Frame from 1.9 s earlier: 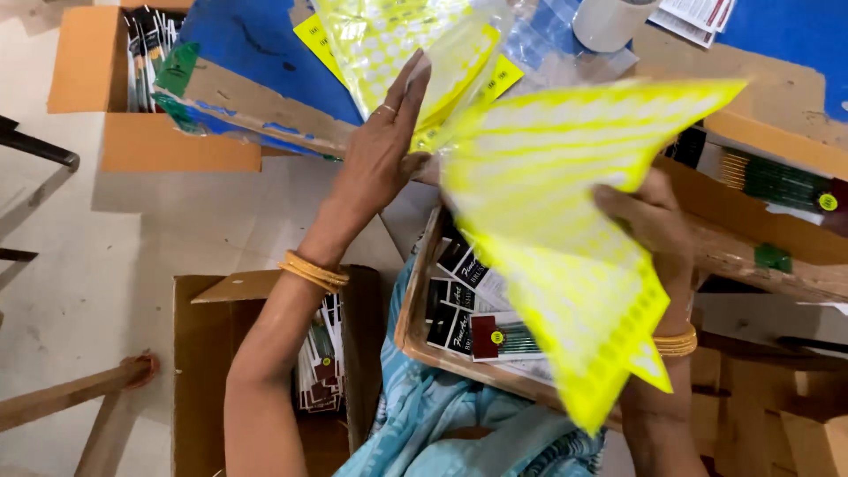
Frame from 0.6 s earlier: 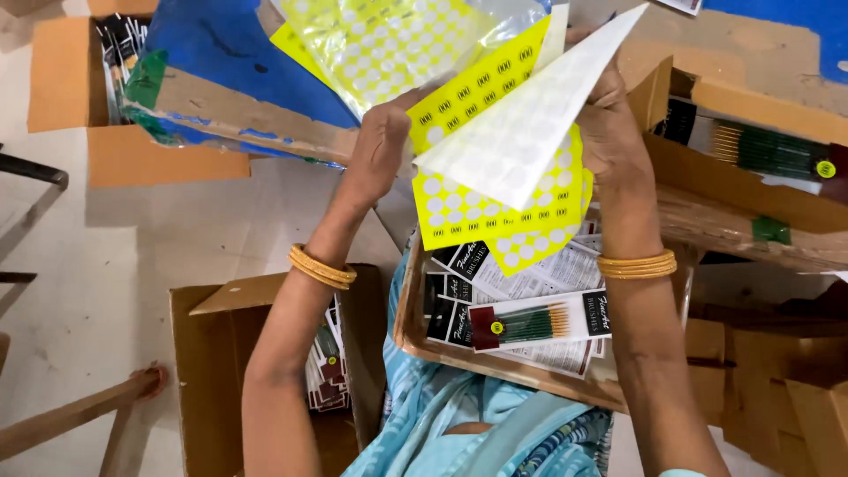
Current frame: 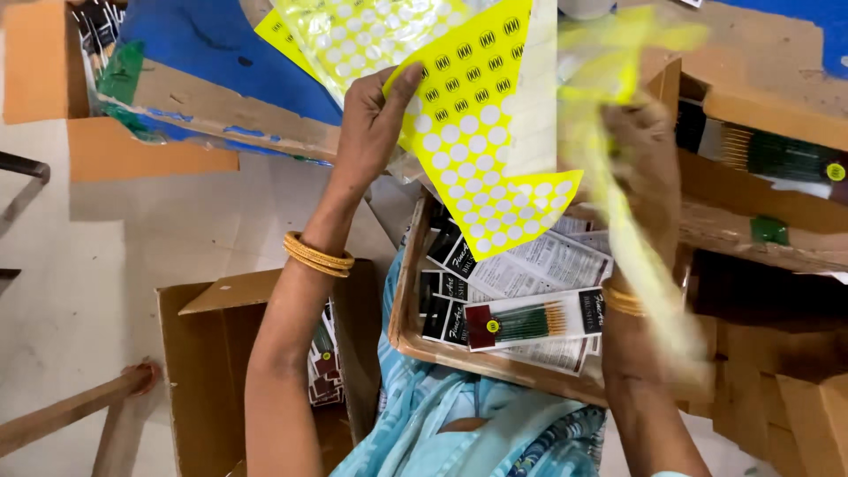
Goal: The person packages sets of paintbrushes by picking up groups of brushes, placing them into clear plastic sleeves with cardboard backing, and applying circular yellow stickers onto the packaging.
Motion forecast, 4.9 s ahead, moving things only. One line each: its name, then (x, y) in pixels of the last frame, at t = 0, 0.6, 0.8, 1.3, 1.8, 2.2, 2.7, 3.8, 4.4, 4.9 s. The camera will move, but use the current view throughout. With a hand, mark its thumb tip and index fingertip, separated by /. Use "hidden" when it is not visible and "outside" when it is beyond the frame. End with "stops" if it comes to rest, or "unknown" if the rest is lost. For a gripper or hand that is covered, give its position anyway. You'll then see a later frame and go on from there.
mostly used yellow sticker sheet: (625, 199) (499, 226) (488, 212) (447, 214) (458, 194) (461, 163) (498, 119) (413, 50) (403, 20) outside
partial yellow sticker sheet: (477, 133) (478, 88) (438, 120) hidden hidden hidden hidden hidden hidden hidden
plastic bag of yellow sticker sheets: (364, 37) (364, 37) (364, 37) (399, 50) (379, 40) (399, 54) (404, 55) (388, 9) (397, 14) outside
left hand: (414, 71)/(427, 90) (440, 112)/(450, 54) (418, 121)/(441, 58) (433, 136)/(459, 80) (402, 113)/(422, 37) (430, 166)/(485, 133) (417, 177)/(479, 118) (420, 149)/(438, 108) (430, 112)/(444, 79) (232, 99)/(226, 51)
right hand: (610, 106)/(596, 98) (521, 160)/(512, 111) (497, 138)/(483, 101) (477, 132)/(463, 120) (468, 90)/(468, 57) (468, 39)/(483, 25) (459, 29)/(460, 27) (418, 41)/outside (432, 148)/(430, 108) (335, 137)/(301, 94)

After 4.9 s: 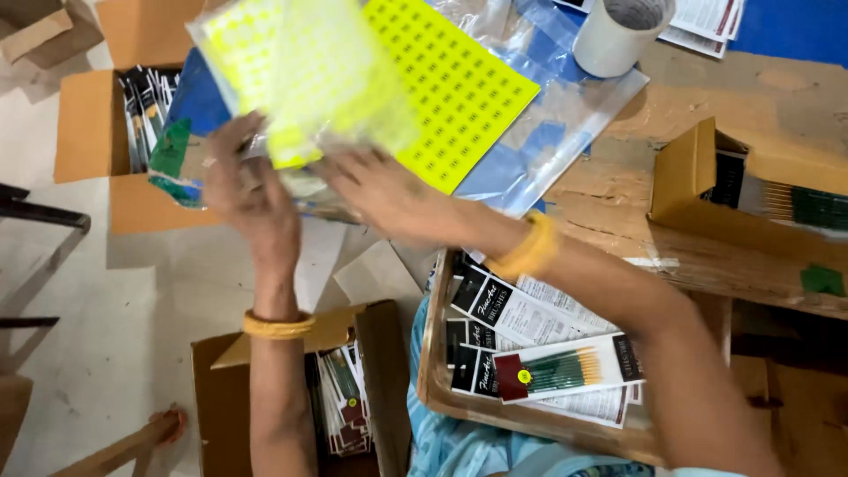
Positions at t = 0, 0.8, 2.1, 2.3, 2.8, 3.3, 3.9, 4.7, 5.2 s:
plastic bag of yellow sticker sheets: (302, 73) (286, 80) outside stops
full yellow sticker sheet: (444, 90) (509, 146) (259, 85) (276, 85) (276, 103) stops
narrow brown cardboard box: (762, 192) (762, 192) (762, 192) outside outside outside outside stops
left hand: (276, 168)/(274, 128) (318, 172)/(293, 144) (336, 171)/(316, 139) (376, 146)/(356, 116) (723, 232)/(749, 164) (708, 216)/(733, 186) (710, 213)/(721, 183) (700, 189)/(711, 166) (574, 162)/(580, 134)
right hand: (368, 191)/(336, 154) (580, 126)/(567, 87) unknown

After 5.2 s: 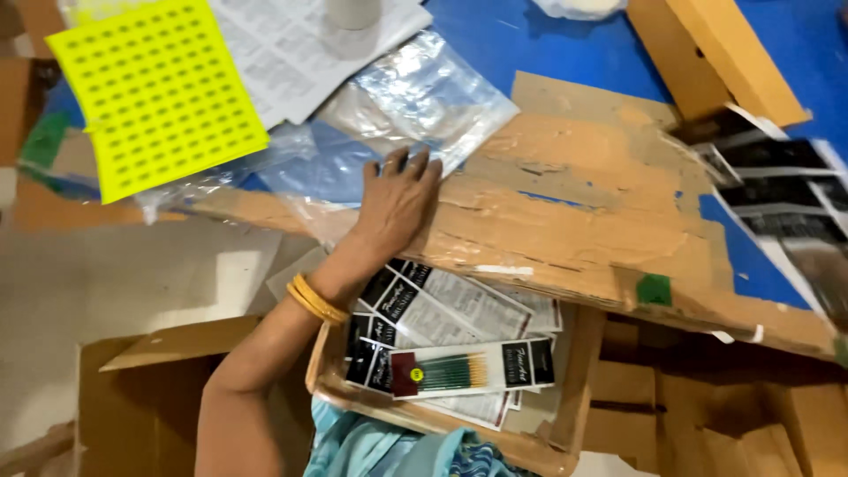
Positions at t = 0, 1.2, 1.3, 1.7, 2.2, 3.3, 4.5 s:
full yellow sticker sheet: (159, 95) (159, 95) (159, 95) (181, 120) (139, 105) (167, 158) (167, 158)
stack of brush packaging sleeves: (788, 199) (496, 174) (496, 174) (496, 174) (496, 174) (496, 174) (666, 192)
roll of tape: (352, 11) (352, 11) (352, 11) (352, 11) (352, 11) outside (426, 3)
white printed label sheet: (318, 53) (309, 35) (309, 32) (320, 47) (335, 66) (378, 156) (392, 230)
left hand: (431, 188)/(435, 162) (260, 145)/(234, 114) (261, 143)/(238, 119) (234, 126)/(221, 118) (229, 114)/(213, 104) (268, 171)/(263, 122) (349, 236)/(374, 203)
right hand: (764, 264)/(795, 221) (282, 113)/(271, 101) (279, 120)/(268, 106) (297, 127)/(306, 119) (346, 98)/(351, 97) outside (619, 213)/(664, 170)

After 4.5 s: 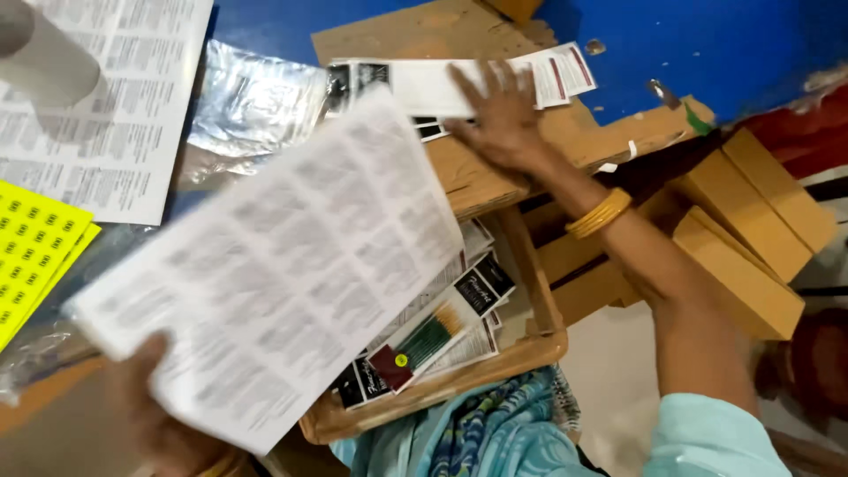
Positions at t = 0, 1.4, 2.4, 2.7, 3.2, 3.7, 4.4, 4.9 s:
stack of brush packaging sleeves: (457, 87) hidden hidden (452, 112) stops
white printed label sheet: (272, 272) (428, 299) (449, 322) (452, 331) (448, 331) (444, 342) stops
left hand: (165, 330)/(181, 278) (332, 271)/(323, 258) (390, 301)/(388, 288) (377, 308)/(372, 291) (375, 314)/(372, 304) (372, 316)/(364, 310) (373, 312)/(366, 304) (367, 306)/(367, 311)
right hand: (444, 127)/(454, 67) (510, 360)/(510, 362) (410, 299)/(405, 247) (405, 304)/(394, 265) (376, 305)/(367, 298) (383, 305)/(375, 302) (380, 303)/(377, 300) (400, 287)/(395, 276)

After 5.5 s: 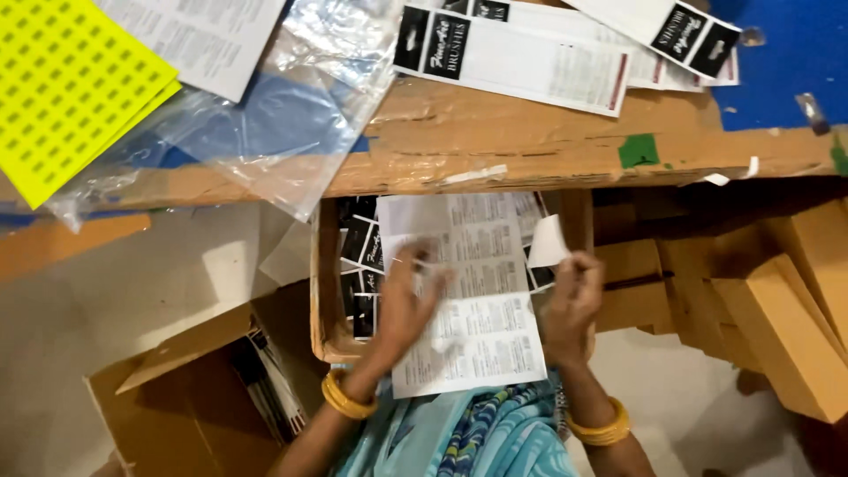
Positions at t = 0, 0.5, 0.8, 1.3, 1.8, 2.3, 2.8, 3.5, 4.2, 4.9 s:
white printed label sheet: (461, 294) (479, 302) (479, 302) (479, 302) (479, 302) (479, 302) (479, 302) (479, 302) (479, 302) (466, 284)
small white printed label: (424, 272) (444, 222) (418, 191) (477, 166) (521, 135) (515, 131) (512, 135) (513, 139) (506, 218) hidden
single brush packaging sleeve: (510, 60) (514, 74) (495, 131) (513, 135) (522, 134) (516, 133) (512, 137) (509, 140) (507, 220) (462, 310)
left hand: (445, 271)/(429, 239) (427, 251)/(428, 227) (406, 221)/(397, 191) (457, 192)/(454, 166) (478, 138)/(445, 75) (474, 130)/(434, 75) (473, 134)/(438, 84) (478, 136)/(437, 72) (384, 210)/(384, 185) (486, 214)/(477, 189)
right hand: (569, 262)/(567, 260) (507, 106)/(530, 39) (504, 172)/(510, 102) (507, 213)/(536, 152) (557, 149)/(567, 148) (550, 143)/(557, 142) (544, 147)/(554, 147) (540, 152)/(565, 143) (563, 228)/(546, 204) (519, 223)/(530, 202)

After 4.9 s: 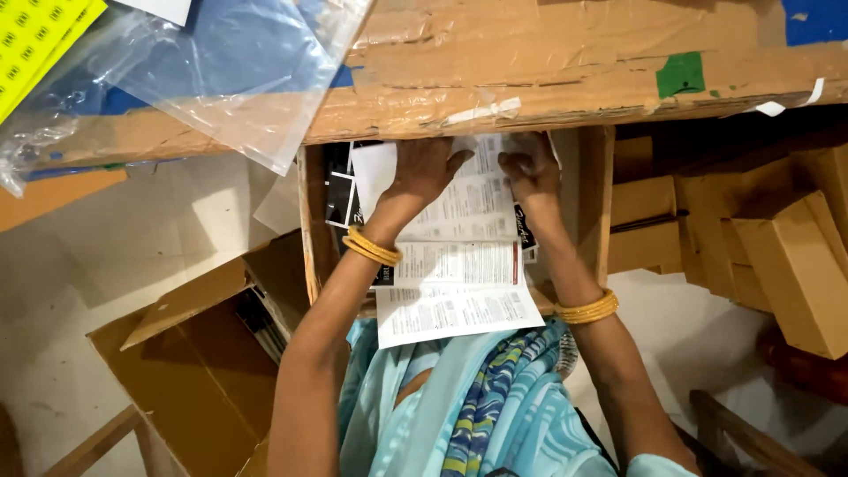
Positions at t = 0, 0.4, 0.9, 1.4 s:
white printed label sheet: (450, 232) (440, 250) (439, 269) (446, 272)
left hand: (469, 152)/(457, 122) (466, 168)/(464, 156) (463, 179)/(459, 146) (465, 182)/(459, 157)
right hand: (507, 160)/(520, 135) (493, 178)/(502, 158) (467, 202)/(478, 187) (469, 205)/(481, 195)

